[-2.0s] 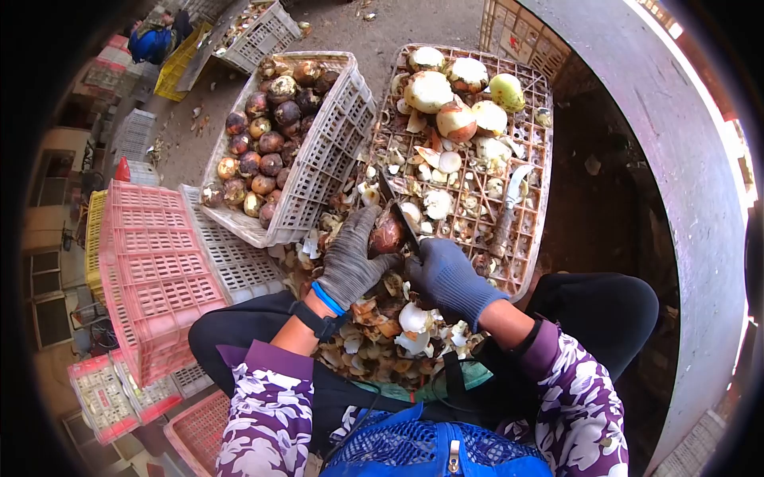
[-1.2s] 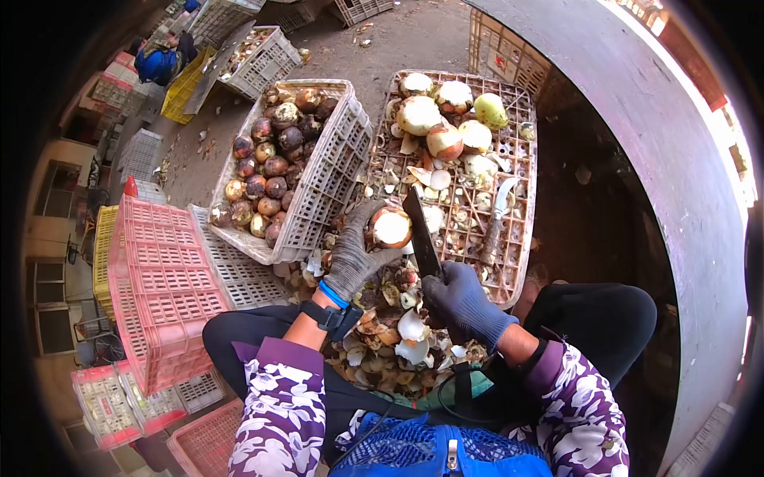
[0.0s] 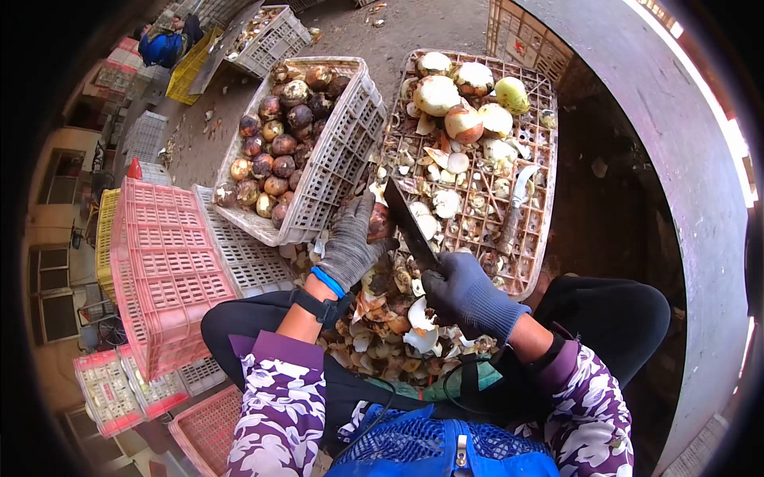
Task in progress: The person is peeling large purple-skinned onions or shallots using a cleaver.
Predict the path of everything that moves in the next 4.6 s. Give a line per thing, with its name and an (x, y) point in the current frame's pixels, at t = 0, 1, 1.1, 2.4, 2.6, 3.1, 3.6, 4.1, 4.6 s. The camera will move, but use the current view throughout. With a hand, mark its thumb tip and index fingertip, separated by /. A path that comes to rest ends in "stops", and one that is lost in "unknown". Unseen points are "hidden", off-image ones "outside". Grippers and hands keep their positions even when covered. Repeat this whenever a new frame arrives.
cleaver with dark rectangular blade: (412, 229) (385, 203) (390, 202) (431, 172) (426, 171) (431, 181) (461, 161) (429, 164) (430, 161)
reddish-purple onion: (376, 222) (364, 224) (351, 218) (372, 232) (368, 235) (377, 228) (370, 223) (377, 226) (350, 211)
left hand: (389, 243)/(369, 194) (388, 249)/(356, 196) (377, 245)/(344, 191) (366, 266)/(378, 193) (351, 261)/(380, 198) (383, 256)/(383, 191) (383, 253)/(369, 188) (391, 258)/(379, 191) (350, 220)/(347, 178)
right hand: (426, 280)/(437, 287) (400, 244)/(411, 242) (404, 245)/(413, 247) (439, 225)/(425, 237) (435, 229)/(420, 243) (434, 233)/(418, 242) (463, 206)/(436, 215) (436, 225)/(427, 238) (434, 226)/(432, 230)

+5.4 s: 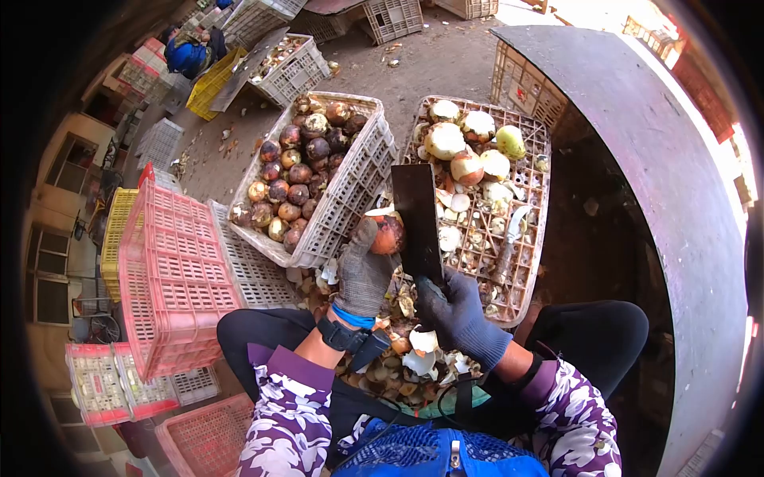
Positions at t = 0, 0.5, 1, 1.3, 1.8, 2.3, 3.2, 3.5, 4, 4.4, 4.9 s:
cleaver with dark rectangular blade: (419, 227) (481, 220) (557, 219) (530, 216) (473, 206) (455, 224) (413, 266) (446, 250) (447, 262) (465, 264) (465, 264)
reddish-purple onion: (383, 234) (432, 210) (481, 129) (479, 135) stops
large dark purple onion: hidden hidden hidden hidden hidden (289, 213) (364, 244) (386, 246) (412, 268) stops
left hand: (365, 224)/(381, 212) (422, 196)/(426, 187) (499, 148)/(478, 114) (436, 143)/(414, 117) (302, 237)/(298, 233) (301, 218)/(291, 206) (358, 242)/(355, 218) (391, 242)/(381, 222) (425, 292)/(412, 240) stops
right hand: (417, 284)/(416, 283) (469, 278)/(462, 273) (540, 258)/(531, 262) (519, 253)/(515, 259) (467, 246)/(465, 256) (452, 262)/(459, 268) (430, 310)/(442, 309) (445, 293)/(445, 302) (447, 302)/(447, 311) (463, 300)/(465, 312) (464, 305)/(464, 312)

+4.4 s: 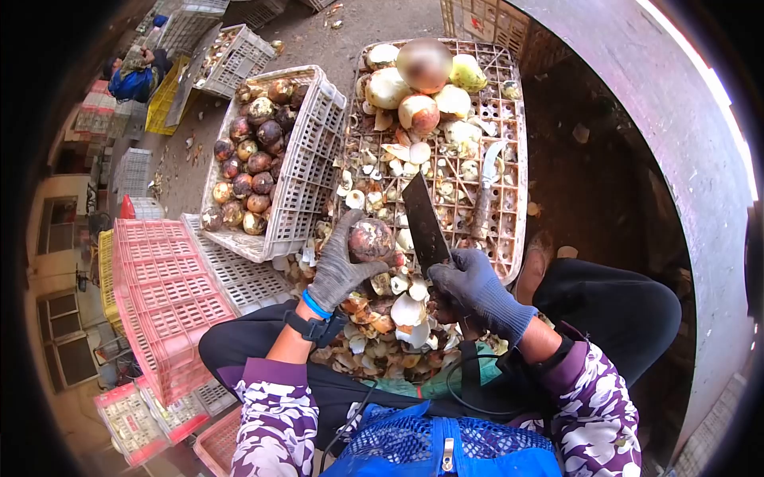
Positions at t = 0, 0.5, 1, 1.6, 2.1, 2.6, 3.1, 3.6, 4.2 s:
cleaver with dark rectangular blade: (427, 227) (430, 226) (424, 239) (425, 239) (424, 238) (415, 244) (401, 243) (398, 240) (387, 229)
large dark purple onion: (370, 241) (371, 235) (375, 238) (388, 228) (388, 218) (376, 240) (375, 241) (379, 236) (382, 234)
left hand: (387, 268)/(360, 213) (390, 263)/(361, 210) (387, 265)/(362, 209) (407, 259)/(376, 199) (405, 246)/(370, 199) (395, 261)/(362, 214) (394, 261)/(361, 214) (395, 258)/(369, 218) (393, 251)/(370, 214)
right hand: (432, 271)/(438, 284) (436, 276)/(439, 282) (432, 286)/(437, 297) (427, 286)/(435, 297) (428, 281)/(432, 293) (425, 299)/(435, 303) (426, 301)/(437, 294) (426, 299)/(440, 294) (414, 279)/(432, 277)

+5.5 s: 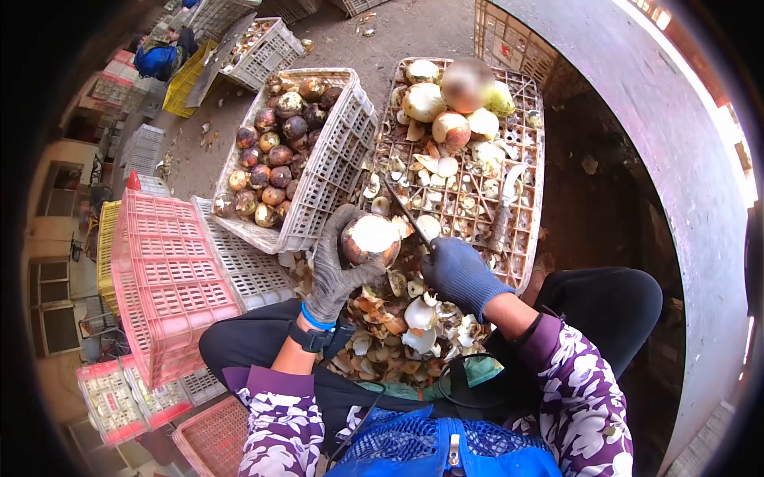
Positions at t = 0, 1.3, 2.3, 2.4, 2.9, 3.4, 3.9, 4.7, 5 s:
cleaver with dark rectangular blade: (409, 217) (409, 233) (410, 233) (412, 233) (390, 228) (382, 223) (388, 210) (408, 196) (455, 190)
large dark purple onion: (370, 242) (378, 236) (382, 237) (383, 238) (381, 242) (381, 244) (331, 226) (372, 218) (375, 190)
left hand: (383, 267)/(350, 211) (391, 252)/(371, 213) (390, 256)/(373, 213) (391, 255)/(373, 212) (393, 256)/(369, 219) (393, 261)/(366, 217) (318, 241)/(315, 200) (330, 214)/(372, 198) (345, 181)/(366, 172)
right hand: (424, 262)/(435, 266) (429, 284)/(440, 286) (435, 283)/(449, 288) (437, 283)/(451, 288) (405, 265)/(416, 261) (402, 257)/(415, 256) (404, 256)/(408, 261) (411, 262)/(408, 264) (445, 253)/(439, 252)

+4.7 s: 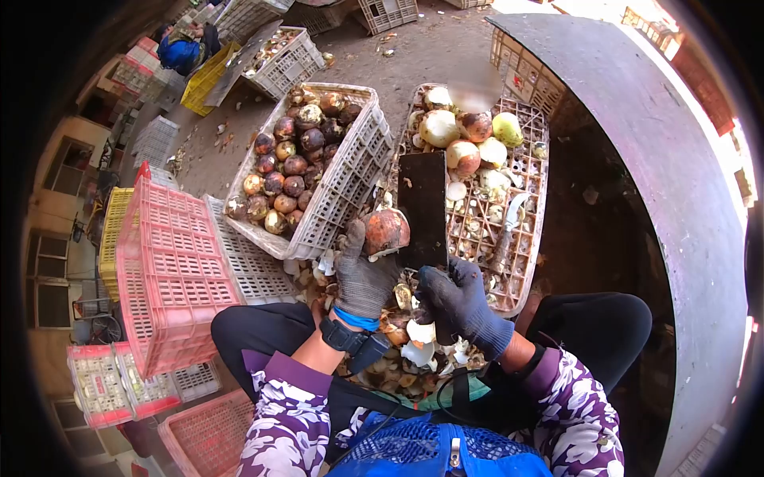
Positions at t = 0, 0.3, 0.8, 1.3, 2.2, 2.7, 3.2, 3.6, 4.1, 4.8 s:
cleaver with dark rectangular blade: (423, 215) (465, 212) (488, 225) (415, 271) (389, 226) (400, 220) (406, 220) (436, 222) (446, 252) (448, 252)
large dark purple onion: (386, 233) (391, 207) (426, 155) stops
golden-brown onion: hidden hidden hidden hidden hidden hidden hidden (307, 171) (410, 237) (414, 236)
left hand: (351, 224)/(388, 213) (367, 196)/(385, 189) (446, 163)/(419, 140) (396, 278)/(394, 248) (297, 199)/(272, 197) (298, 199)/(273, 199) (300, 202)/(281, 197) (317, 187)/(299, 156) (423, 264)/(404, 213) (424, 262)/(407, 212)
right hand: (422, 274)/(418, 276) (453, 268)/(446, 267) (480, 263)/(478, 274) (418, 317)/(424, 324) (390, 264)/(390, 265) (398, 255)/(398, 259) (406, 251)/(406, 258) (440, 274)/(437, 271) (455, 303)/(459, 302) (459, 302)/(464, 311)

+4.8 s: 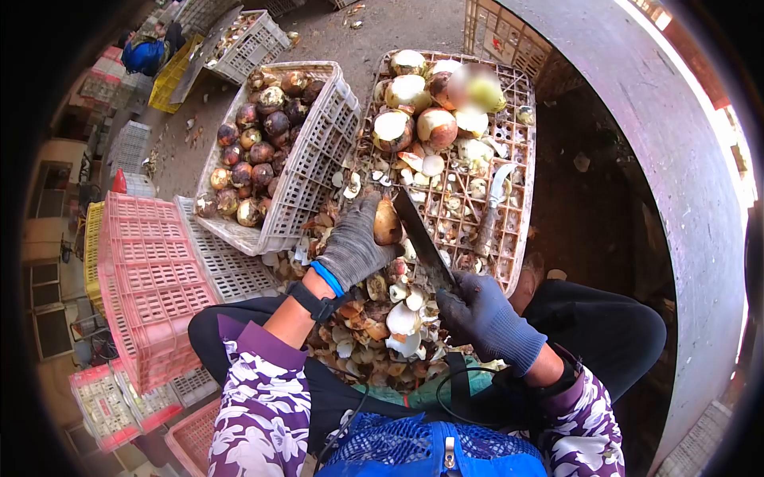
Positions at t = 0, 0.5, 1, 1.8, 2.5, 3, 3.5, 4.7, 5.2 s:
cleaver with dark rectangular blade: (423, 241) (410, 218) (386, 211) (396, 230) (402, 239) (392, 241) (388, 231) (374, 210) (395, 207)
golden-brown onion: (386, 222) (389, 222) (380, 242) (370, 238) (366, 228) (369, 233) (379, 235) (316, 223) (358, 219)
left hand: (399, 250)/(375, 195) (398, 247)/(375, 190) (389, 261)/(369, 212) (385, 266)/(361, 206) (384, 248)/(360, 196) (387, 253)/(364, 208) (402, 255)/(376, 210) (300, 231)/(310, 188) (318, 216)/(351, 199)
right hand: (438, 299)/(446, 307) (424, 271)/(435, 279) (399, 255)/(409, 252) (403, 282)/(410, 290) (410, 290)/(413, 292) (415, 300)/(427, 293) (409, 284)/(420, 283) (399, 283)/(394, 281) (399, 277)/(395, 283)

